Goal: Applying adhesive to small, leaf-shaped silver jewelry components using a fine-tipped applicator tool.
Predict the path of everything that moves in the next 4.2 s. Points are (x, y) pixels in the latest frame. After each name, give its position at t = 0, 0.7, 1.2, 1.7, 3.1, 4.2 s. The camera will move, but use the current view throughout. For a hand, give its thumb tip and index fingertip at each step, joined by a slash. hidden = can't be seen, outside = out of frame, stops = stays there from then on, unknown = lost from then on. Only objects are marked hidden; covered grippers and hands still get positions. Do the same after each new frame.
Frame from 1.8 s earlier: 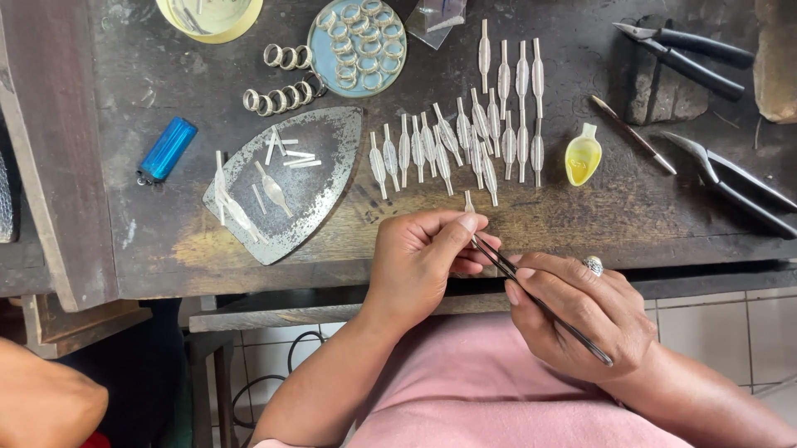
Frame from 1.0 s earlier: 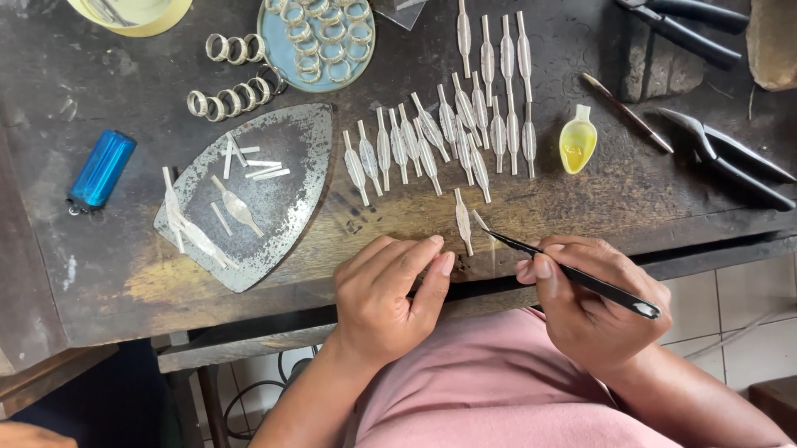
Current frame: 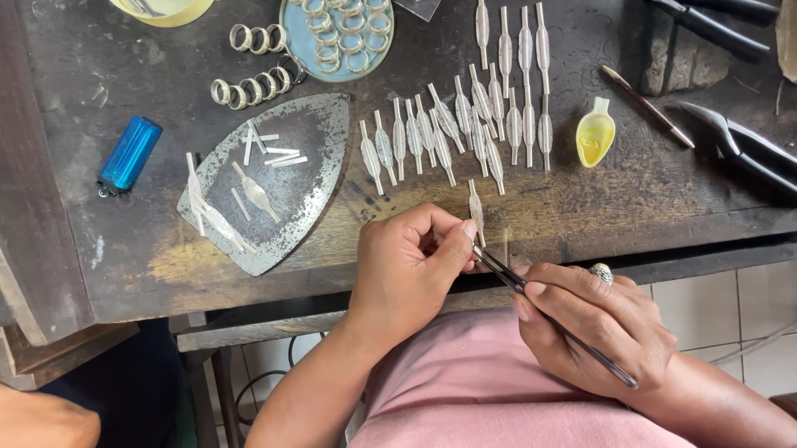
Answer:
black tweezers: (555, 317) (541, 269) (577, 247) (562, 224) (567, 220) (572, 233)
tiny silver filigree insert: (476, 248) (476, 208) hidden hidden hidden hidden
left hand: (473, 227)/(469, 254) (458, 237)/(449, 240) (467, 241)/(456, 243) (511, 276)/(492, 256) (507, 259)/(491, 255) (505, 267)/(487, 258)
right hand: (524, 294)/(538, 288) (512, 247)/(527, 242) (545, 228)/(556, 223) (534, 218)/(539, 216) (535, 210)/(539, 208) (536, 227)/(547, 228)

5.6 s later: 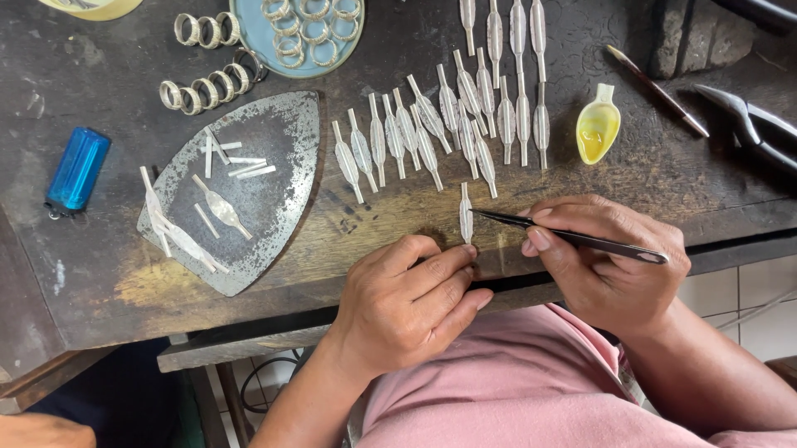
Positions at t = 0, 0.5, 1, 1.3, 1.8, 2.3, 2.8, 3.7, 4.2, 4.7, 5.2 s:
black tweezers: (569, 235) (563, 238) (570, 239) (578, 248) (574, 251) (574, 252) (569, 234) (566, 227) (568, 229) (591, 235) (577, 235)
right hand: (538, 222)/(541, 219) (527, 227)/(534, 225) (533, 227)/(539, 225) (538, 241)/(547, 237) (530, 243)/(544, 242) (529, 244)/(544, 244) (537, 221)/(540, 217) (533, 218)/(541, 209) (534, 219)/(542, 210) (552, 230)/(561, 219) (536, 234)/(545, 223)

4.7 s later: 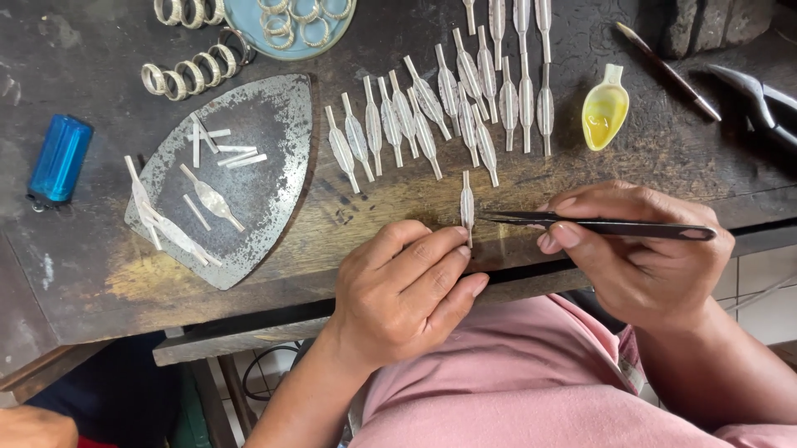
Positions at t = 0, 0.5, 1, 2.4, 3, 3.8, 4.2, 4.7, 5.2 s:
black tweezers: (596, 225) (582, 225) (576, 226) (574, 226) (593, 229) (571, 210) (599, 224) (597, 239) (587, 243)
leaf-shaped silver jewelry piece: (467, 207) (467, 207) (467, 207) (467, 207) (467, 207) (458, 207) (467, 203) (467, 208) (456, 220)
left hand: (486, 271)/(466, 253) (499, 265)/(458, 265) (501, 251)/(463, 249) (487, 277)/(455, 276) (506, 335)/(467, 308) (473, 283)/(441, 297) (460, 255)/(439, 258) (466, 250)/(440, 248) (485, 317)/(451, 294)
right hand: (556, 221)/(565, 209) (538, 224)/(548, 213) (534, 223)/(540, 218) (540, 220)/(545, 214) (556, 225)/(560, 215) (539, 203)/(545, 192) (561, 215)/(568, 209) (563, 228)/(564, 227) (545, 241)/(552, 230)

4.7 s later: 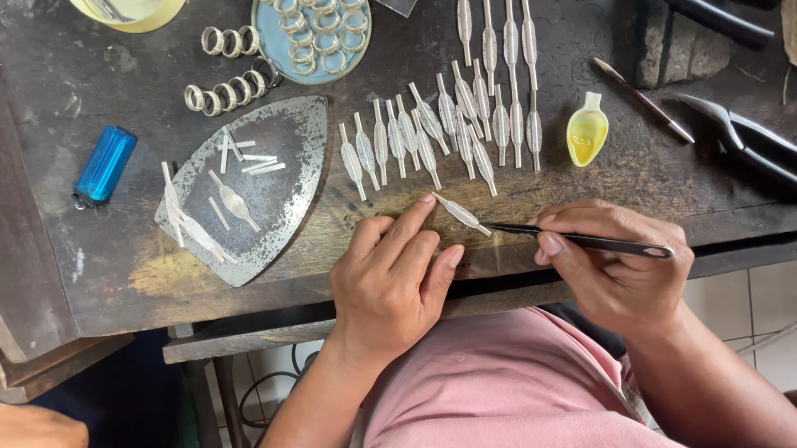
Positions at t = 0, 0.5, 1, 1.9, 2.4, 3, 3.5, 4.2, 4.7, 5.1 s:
black tweezers: (577, 239) (567, 243) (565, 232) (543, 238) (545, 226) (538, 225) (546, 224) (544, 224) stops
left hand: (457, 246)/(433, 246) (472, 305)/(443, 289) (467, 297)/(442, 290) (467, 285)/(444, 279) stops
right hand: (545, 229)/(546, 228) (529, 241)/(536, 232) (531, 231)/(538, 220) (509, 235)/(515, 230) (512, 222)/(517, 212) (508, 219)/(513, 210) (511, 218)/(519, 208) (511, 218)/(515, 209) (508, 224)/(516, 217) (510, 224)/(516, 221)

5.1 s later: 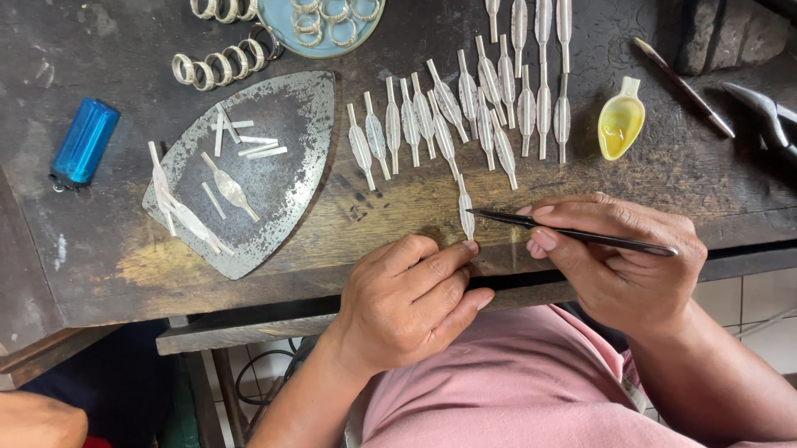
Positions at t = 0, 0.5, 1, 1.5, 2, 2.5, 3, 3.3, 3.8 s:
black tweezers: (572, 231) (585, 226) (603, 222) (600, 220) (596, 220) (599, 190) (587, 185) (587, 181) (575, 160)
left hand: (491, 287)/(464, 279) (494, 290)/(467, 281) (499, 306)/(471, 296) (481, 285)/(472, 271) (477, 280)/(466, 270) (484, 307)/(473, 293) (486, 303)/(468, 296) (486, 302)/(469, 292) (478, 314)/(456, 301)
right hand: (535, 223)/(543, 220) (550, 219)/(560, 205) (571, 219)/(580, 204) (567, 215)/(579, 200) (565, 221)/(571, 202) (574, 190)/(564, 192) (563, 186)/(558, 182) (566, 184)/(557, 175) (559, 159)/(551, 186)

